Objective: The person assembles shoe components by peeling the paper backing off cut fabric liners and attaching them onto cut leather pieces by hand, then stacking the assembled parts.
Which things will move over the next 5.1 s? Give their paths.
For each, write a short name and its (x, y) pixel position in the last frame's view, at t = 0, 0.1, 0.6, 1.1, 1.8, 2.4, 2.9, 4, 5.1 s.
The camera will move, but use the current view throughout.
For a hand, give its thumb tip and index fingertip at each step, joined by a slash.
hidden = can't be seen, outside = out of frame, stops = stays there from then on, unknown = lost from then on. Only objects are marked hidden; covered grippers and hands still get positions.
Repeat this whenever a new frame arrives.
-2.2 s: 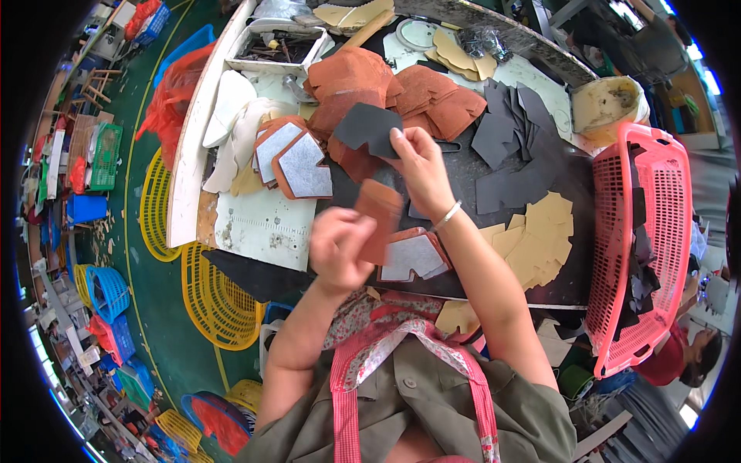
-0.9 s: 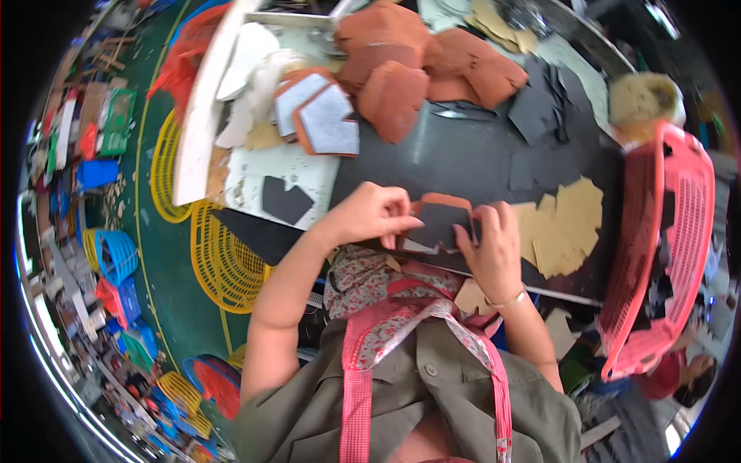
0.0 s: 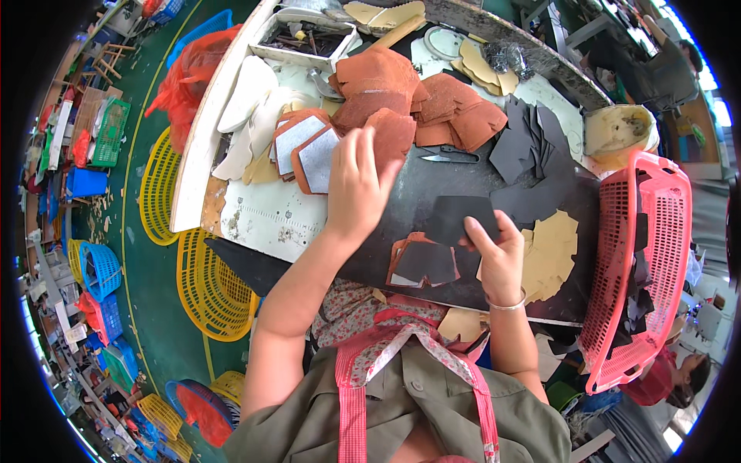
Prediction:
brown leather piece: (391, 135) (393, 136) (400, 131) (423, 166) (438, 176) stops
black notched piece: (461, 218) (475, 219) (403, 163) (428, 189) (432, 201) stops
paper-backed white fabric liner: hidden hidden hidden hidden hidden hidden (534, 271) (532, 279) (458, 310)
left hand: (393, 165)/(377, 136) (387, 147)/(368, 121) (376, 138)/(367, 133) (400, 175)/(393, 150) (415, 200)/(401, 211) (407, 202)/(385, 202) (490, 290)/(491, 280) (519, 296)/(521, 266) (453, 318)/(447, 294)
right hand: (464, 221)/(467, 217) (480, 220)/(482, 216) (412, 165)/(414, 152) (439, 196)/(443, 189) (448, 201)/(459, 213) (457, 220)/(477, 214) (513, 285)/(536, 268) (536, 305)/(541, 301) (454, 296)/(472, 300)

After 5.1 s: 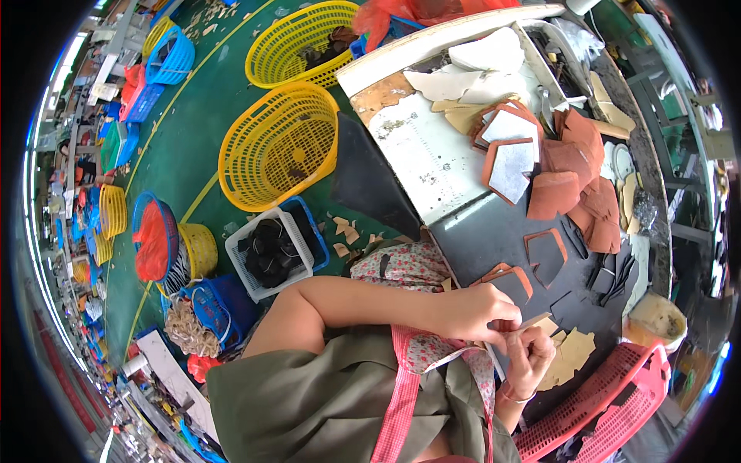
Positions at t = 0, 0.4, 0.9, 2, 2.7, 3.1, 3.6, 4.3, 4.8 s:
brown leather piece: (558, 241) (558, 241) (558, 241) (557, 242) (532, 259) stops
black notched piece: (544, 257) (544, 257) (544, 257) (559, 266) (544, 294) stops
paper-backed white fabric liner: (505, 347) (493, 348) (523, 316) (524, 306) stops
paper-backed white fabric liner: hidden hidden hidden (548, 364) (550, 372) (543, 394) (574, 360) (582, 289) (562, 277)
black notched piece: (566, 307) (566, 307) (566, 307) (566, 307) (566, 307) (553, 297) (533, 282) (516, 264) (516, 272)
left hand: (502, 350)/(511, 329) (482, 339)/(482, 338) (503, 313)/(504, 291) (514, 250)/(536, 244) (514, 338)/(536, 332) (540, 335)/(551, 338) (553, 324)/(569, 321) (522, 277)/(541, 252) (524, 270)/(533, 269)
right hand: (509, 335)/(517, 347) (513, 371)/(517, 373) (517, 330)/(524, 336) (528, 363)/(542, 361) (532, 371)/(533, 373) (538, 407)/(537, 409) (558, 377)/(555, 373) (568, 316)/(567, 312) (553, 308)/(551, 303)

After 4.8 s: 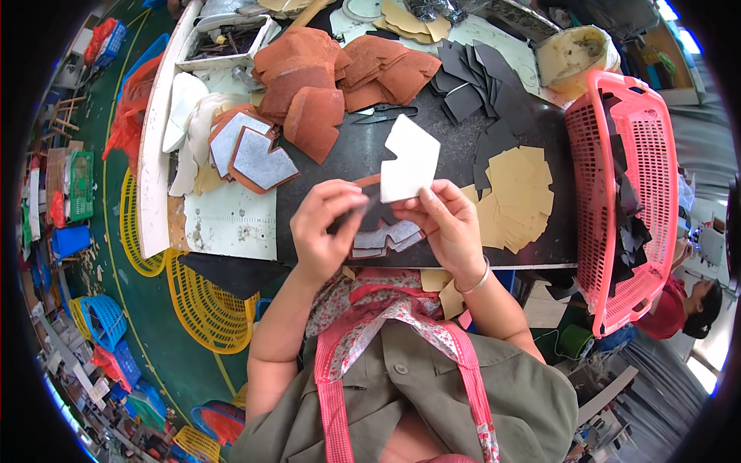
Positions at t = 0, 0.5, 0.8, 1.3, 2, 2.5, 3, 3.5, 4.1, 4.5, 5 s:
paper-backed white fabric liner: (409, 160) (426, 187) (487, 180) (504, 187) (410, 255) (436, 263) (416, 273) (376, 203) (386, 201) hidden hidden
black notched piece: (361, 212) (418, 267) (454, 258) (457, 267) (386, 311) (400, 289) (378, 276) (319, 225) (276, 271) (246, 305) (180, 261)
left hand: (359, 207)/(360, 199) (426, 282)/(433, 280) (431, 321)/(429, 311) (434, 306)/(429, 263) (414, 299)/(404, 278) (426, 299)/(423, 289) (413, 283)/(405, 282) (357, 221)/(353, 228) (363, 217)/(345, 217) (298, 253)/(301, 245) (246, 289)/(248, 288)
right hand: (433, 191)/(426, 191) (438, 227)/(442, 223) (475, 220)/(483, 217) (482, 220)/(491, 223) (417, 283)/(424, 283) (437, 293)/(444, 297) (465, 304)/(475, 271) (393, 205)/(409, 201) (398, 204)/(420, 198) (324, 285)/(317, 247) (206, 224)/(201, 222)

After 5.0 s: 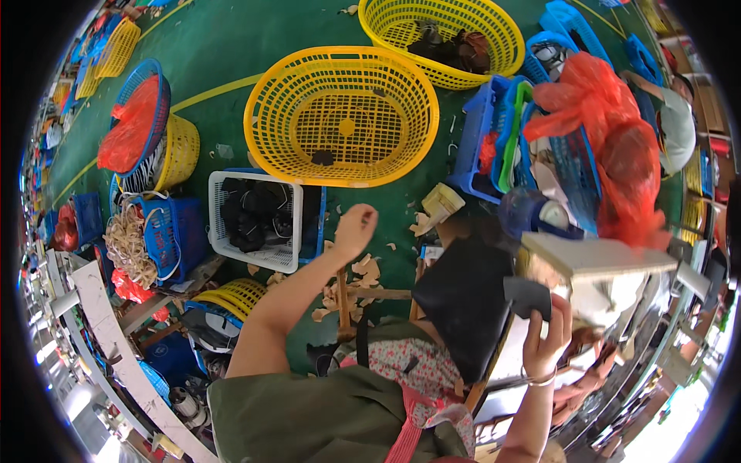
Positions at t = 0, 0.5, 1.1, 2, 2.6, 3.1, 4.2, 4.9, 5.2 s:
black notched piece: (528, 296) (544, 355) hidden hidden hidden (496, 253) (493, 444) (530, 416) (517, 420)
black notched piece: (323, 157) (323, 157) (351, 166) (347, 168) (379, 150) (385, 218) hidden outside outside
yellow oval plastic basket: (342, 117) (357, 118) (365, 167) stops
brown leather piece: hidden hidden hidden hidden hidden hidden (558, 373) (540, 417) (503, 442)
left hand: (375, 214)/(373, 213) (378, 195)/(386, 185) (354, 187)/(342, 173) (352, 176)/(343, 175) (371, 166)/(366, 159) (381, 222)/(387, 204) (550, 366)/(559, 365) (525, 415)/(533, 415) (505, 435)/(514, 431)
right hand: (538, 309)/(542, 306) (535, 357)/(550, 343) (536, 393)/(547, 382) (484, 360)/(492, 352) (459, 303)/(458, 296) (522, 281)/(530, 279) (496, 443)/(503, 445) (514, 430)/(520, 429) (489, 448)/(493, 447)

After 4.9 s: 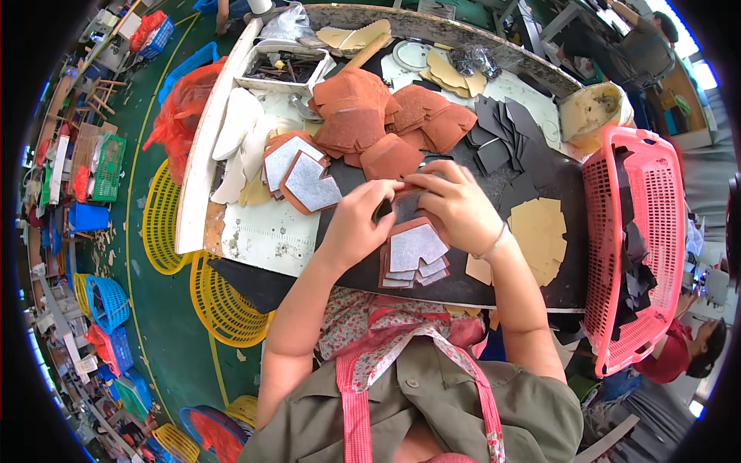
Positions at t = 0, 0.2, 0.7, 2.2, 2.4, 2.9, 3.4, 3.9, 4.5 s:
black notched piece: (410, 201) (414, 220) (423, 258) (418, 258) (418, 258) (418, 258) (418, 258) (418, 258) hidden
black notched piece: (382, 210) (383, 253) (384, 265) (476, 299) (484, 298) (469, 314) (407, 297) (407, 300) (378, 275)
brown leather piece: (408, 189) (420, 256) (415, 236) stops
paper-backed white fabric liner: hidden hidden hidden (518, 267) (498, 261) (483, 278) (449, 297) (434, 283) (414, 259)
left hand: (400, 214)/(395, 203) (412, 252)/(396, 242) (411, 261)/(399, 259) (478, 300)/(477, 285) (482, 297)/(483, 286) (474, 315)/(481, 296) (435, 313)/(434, 308) (442, 314)/(420, 312) (400, 268)/(383, 279)
right hand: (433, 225)/(426, 217) (447, 269)/(447, 262) (423, 250)/(419, 229) (514, 291)/(520, 286) (498, 290)/(505, 285) (484, 310)/(488, 308) (485, 298)/(489, 301) (448, 321)/(453, 309) (429, 259)/(444, 263)

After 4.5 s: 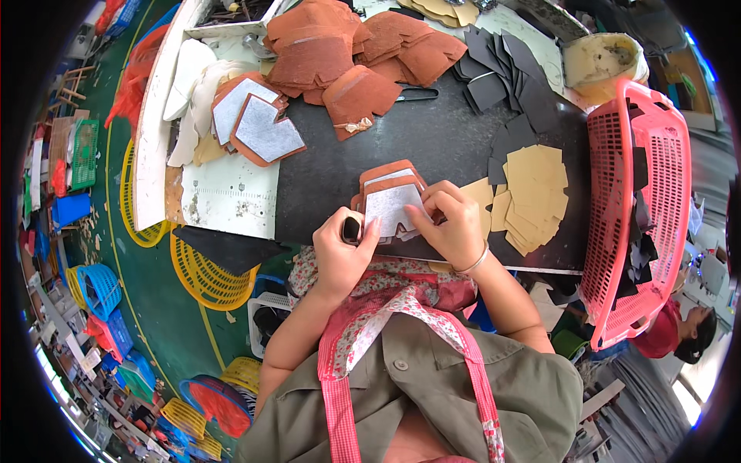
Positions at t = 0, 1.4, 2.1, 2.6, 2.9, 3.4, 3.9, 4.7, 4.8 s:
black notched piece: (351, 229) (440, 176) (371, 193) (378, 189) (374, 192) (398, 186) (409, 216) (406, 199) (405, 202)
paper-backed white fabric liner: (393, 210) (381, 185) stops
brown leather piece: (359, 100) (405, 192) (380, 228) (384, 228) (393, 232) (390, 220) stops
left hand: (377, 220)/(357, 234) (384, 206)/(384, 198) (369, 267)/(378, 260) (365, 277)/(354, 274) (387, 241)/(384, 236) (315, 275)/(317, 265) (378, 229)/(371, 226) (394, 265)/(382, 255) (395, 271)/(373, 257)
right hand: (410, 209)/(429, 214) (460, 164)/(460, 170) (386, 187)/(396, 196) (396, 184)/(397, 190) (388, 186)/(393, 192) (417, 185)/(414, 177) (431, 203)/(436, 194) (428, 195)/(425, 193) (427, 199)/(425, 196)

